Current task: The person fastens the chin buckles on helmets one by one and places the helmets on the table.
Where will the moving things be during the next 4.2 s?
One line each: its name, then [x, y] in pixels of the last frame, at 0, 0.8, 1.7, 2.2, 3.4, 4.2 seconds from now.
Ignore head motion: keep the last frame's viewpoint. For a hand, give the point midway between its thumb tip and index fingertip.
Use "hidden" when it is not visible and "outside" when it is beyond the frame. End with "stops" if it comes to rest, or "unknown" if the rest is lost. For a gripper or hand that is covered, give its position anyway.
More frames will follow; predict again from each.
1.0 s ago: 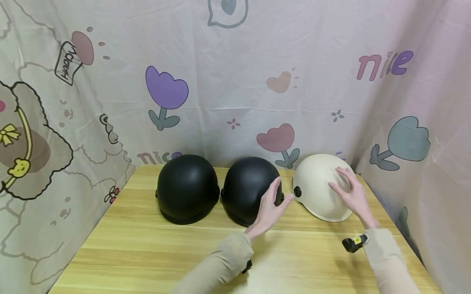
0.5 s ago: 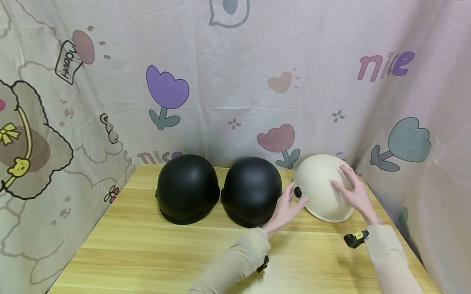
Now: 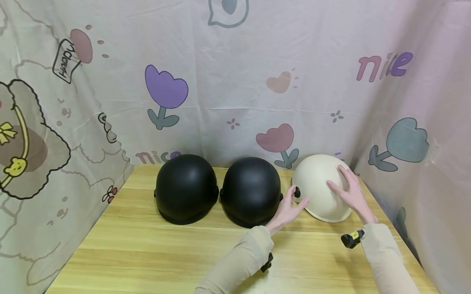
cream helmet: [323, 188] [323, 188] [325, 198] stops
left hand: [298, 192] [305, 193] [307, 200] [299, 200] [298, 200] [296, 198]
right hand: [333, 174] [344, 177] [348, 184] [341, 183] stops

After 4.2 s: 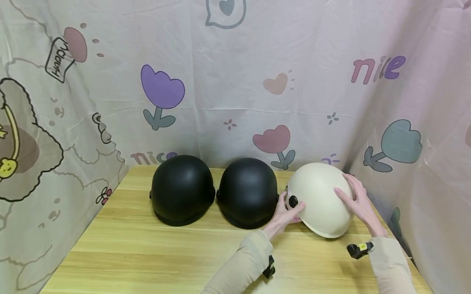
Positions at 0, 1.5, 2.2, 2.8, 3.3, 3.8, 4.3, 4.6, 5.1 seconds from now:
left hand: [292, 199] [299, 191] [296, 185] [291, 180] [292, 174] [294, 168] [297, 164] [299, 163] [303, 162]
right hand: [339, 182] [348, 180] [343, 178] [333, 176] [325, 175] [326, 175] [326, 175] [325, 175] [321, 175]

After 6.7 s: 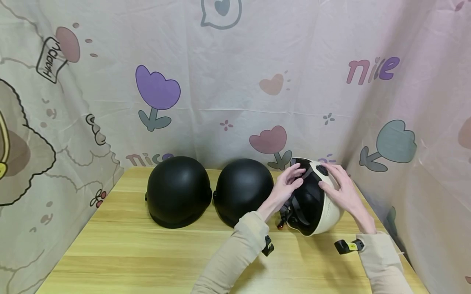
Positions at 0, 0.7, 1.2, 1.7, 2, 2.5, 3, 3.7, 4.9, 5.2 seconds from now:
left hand: [299, 172] [292, 185] [290, 195] [287, 200] [288, 200] [290, 199] [288, 195] [285, 189] stops
right hand: [318, 174] [318, 176] [324, 174] [331, 173] [336, 171] [344, 173] [348, 176] [349, 182] [350, 193] [347, 186]

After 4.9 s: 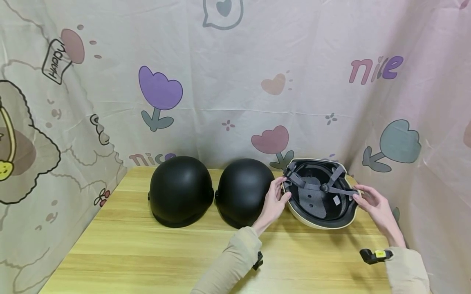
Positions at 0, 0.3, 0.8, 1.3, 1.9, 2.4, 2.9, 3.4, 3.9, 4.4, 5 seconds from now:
right hand: [352, 193] [350, 187] [333, 177] [310, 175] [298, 181] [297, 182] [305, 183] [323, 186] [326, 188] [324, 187] [323, 190]

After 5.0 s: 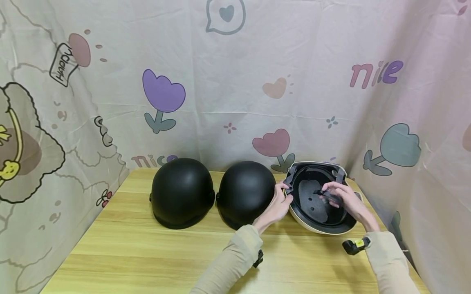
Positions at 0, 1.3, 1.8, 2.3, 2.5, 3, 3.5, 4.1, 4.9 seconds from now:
cream helmet: [322, 198] [323, 198] [324, 197] [325, 197] [325, 197] [325, 197] [325, 199] [326, 204] [324, 208]
left hand: [286, 194] [289, 190] [286, 186] [289, 184] [291, 184] [296, 185] [302, 188] [309, 199] [310, 202]
right hand: [324, 193] [322, 195] [325, 190] [338, 185] [343, 186] [343, 186] [343, 188] [344, 189] [339, 189]

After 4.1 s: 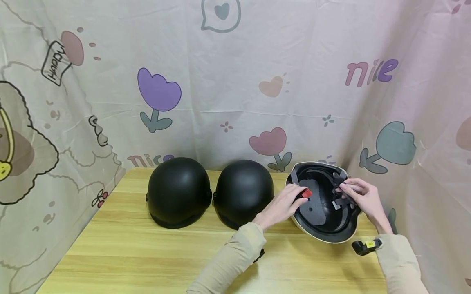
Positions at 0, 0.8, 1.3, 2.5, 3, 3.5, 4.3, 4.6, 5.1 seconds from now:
cream helmet: [322, 203] [320, 207] [318, 207] [313, 204] stops
right hand: [340, 187] [335, 188] [331, 189] [318, 196] [315, 197] stops

